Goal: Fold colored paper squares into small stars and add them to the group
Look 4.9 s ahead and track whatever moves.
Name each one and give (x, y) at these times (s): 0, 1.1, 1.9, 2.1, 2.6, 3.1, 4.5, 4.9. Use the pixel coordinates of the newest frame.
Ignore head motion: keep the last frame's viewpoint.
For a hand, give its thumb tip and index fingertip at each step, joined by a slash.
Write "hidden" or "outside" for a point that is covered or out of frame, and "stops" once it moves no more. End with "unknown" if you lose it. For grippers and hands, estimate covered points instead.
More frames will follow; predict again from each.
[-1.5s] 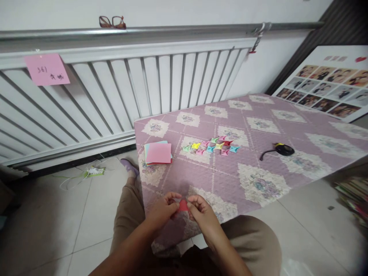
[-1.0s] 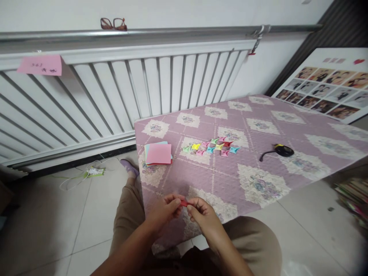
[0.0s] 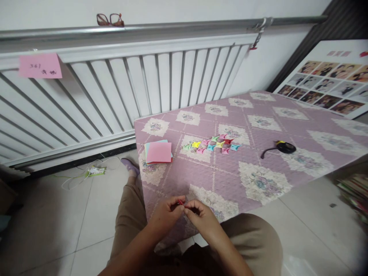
red origami paper star: (182, 203) (183, 213) (187, 210) (187, 206) (186, 208) (187, 209) (186, 215) (188, 209)
left hand: (184, 207)/(187, 200) (183, 214)/(190, 224) (186, 215)/(183, 217) (189, 211)/(186, 207) (187, 214)/(186, 215) (185, 215)/(186, 218) (181, 207)/(182, 214) (186, 213)/(189, 217)
right hand: (184, 208)/(185, 211) (188, 215)/(183, 219) (188, 215)/(188, 222) (189, 209)/(188, 215) (190, 205)/(189, 210) (189, 204)/(188, 204) (187, 204)/(187, 214) (190, 200)/(190, 210)

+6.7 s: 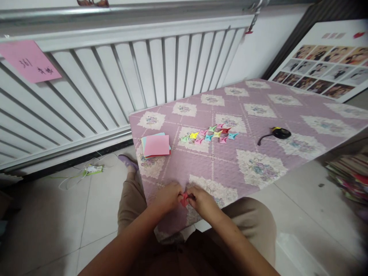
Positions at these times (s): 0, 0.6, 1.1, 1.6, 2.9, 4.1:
left hand: (180, 197)/(181, 197) (180, 196)/(182, 198) (179, 198)/(182, 200) (182, 199)/(181, 201) (182, 205)/(184, 204) (180, 208)/(184, 205)
right hand: (191, 199)/(188, 199) (191, 199)/(187, 200) (190, 199)/(188, 203) (188, 199)/(189, 204) (190, 207)/(185, 204) (189, 203)/(185, 202)

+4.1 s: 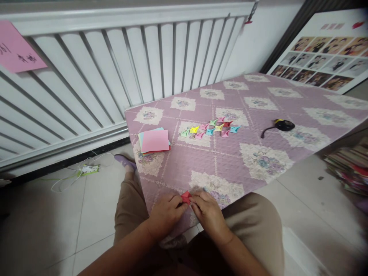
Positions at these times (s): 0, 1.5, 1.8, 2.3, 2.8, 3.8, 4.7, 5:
red origami paper star: (186, 198) (187, 195) (187, 195) (187, 196) (187, 201) (184, 206) stops
left hand: (182, 207)/(187, 204) (183, 210)/(188, 202) (183, 212)/(188, 201) (181, 212)/(189, 202) (183, 200)/(183, 197) (180, 205)/(178, 208) stops
right hand: (193, 201)/(188, 200) (194, 211)/(187, 202) (196, 213)/(188, 202) (192, 196)/(192, 196) (194, 201)/(192, 201) (186, 208)/(185, 209) (185, 210)/(183, 210) (186, 209)/(188, 210)

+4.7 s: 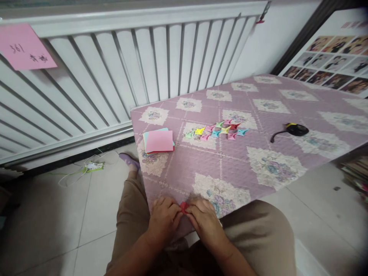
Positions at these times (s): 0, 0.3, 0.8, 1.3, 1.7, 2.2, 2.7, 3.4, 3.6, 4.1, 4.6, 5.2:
left hand: (179, 211)/(181, 212) (179, 209)/(180, 213) (179, 208)/(179, 213) (180, 205)/(177, 210) (180, 204)/(176, 207) (181, 203)/(178, 204) (180, 207)/(177, 205) (179, 209)/(176, 204) (179, 209)/(176, 204) (183, 209)/(179, 203) (178, 218)/(179, 209) (179, 212)/(180, 214)
right hand: (188, 213)/(186, 212) (189, 212)/(190, 213) (190, 209)/(193, 212) (190, 206)/(193, 211) (190, 206)/(193, 211) (191, 216)/(184, 208) (184, 228)/(184, 211) (188, 230)/(187, 213) (189, 229)/(186, 214) (194, 227)/(186, 213) (195, 210)/(191, 209) (191, 211)/(190, 215)

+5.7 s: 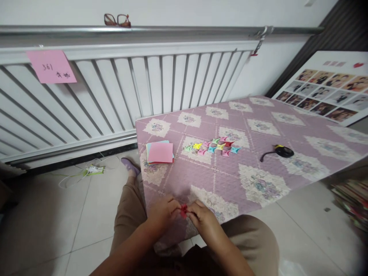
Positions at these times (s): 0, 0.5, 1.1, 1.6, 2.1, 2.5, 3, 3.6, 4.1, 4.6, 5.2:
red origami paper star: (183, 210) (187, 204) (188, 208) (186, 202) (186, 208) (185, 209) (182, 209) (186, 206) (188, 209) (232, 186) (244, 161)
left hand: (178, 209)/(181, 212) (179, 201)/(180, 204) (183, 206)/(185, 209) (177, 201)/(180, 202) (177, 207)/(181, 208) (178, 209)/(182, 211) (177, 209)/(183, 208) (178, 210)/(183, 210) (180, 210)/(184, 207) (196, 183)/(196, 175) (195, 185)/(194, 177)
right hand: (189, 211)/(186, 216) (195, 204)/(194, 211) (193, 207)/(191, 214) (197, 204)/(196, 207) (195, 209)/(193, 212) (192, 213)/(188, 208) (187, 207)/(183, 207) (197, 212)/(193, 207) (198, 210)/(193, 210) (242, 189)/(236, 189) (251, 163)/(246, 163)

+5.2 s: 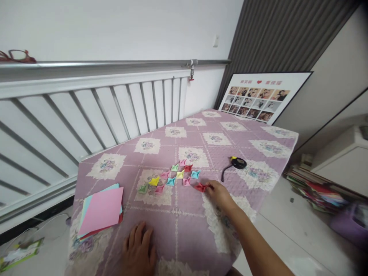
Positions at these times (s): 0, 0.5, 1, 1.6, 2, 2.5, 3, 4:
red origami paper star: (201, 187) (202, 181) (196, 185) (175, 191) stops
right hand: (208, 188)/(204, 189) (208, 179)/(205, 181) (202, 183)/(199, 185) (183, 190)/(179, 188) (178, 193)/(177, 193) (176, 187)/(174, 186) (176, 186)/(174, 189) (187, 184)/(184, 182)

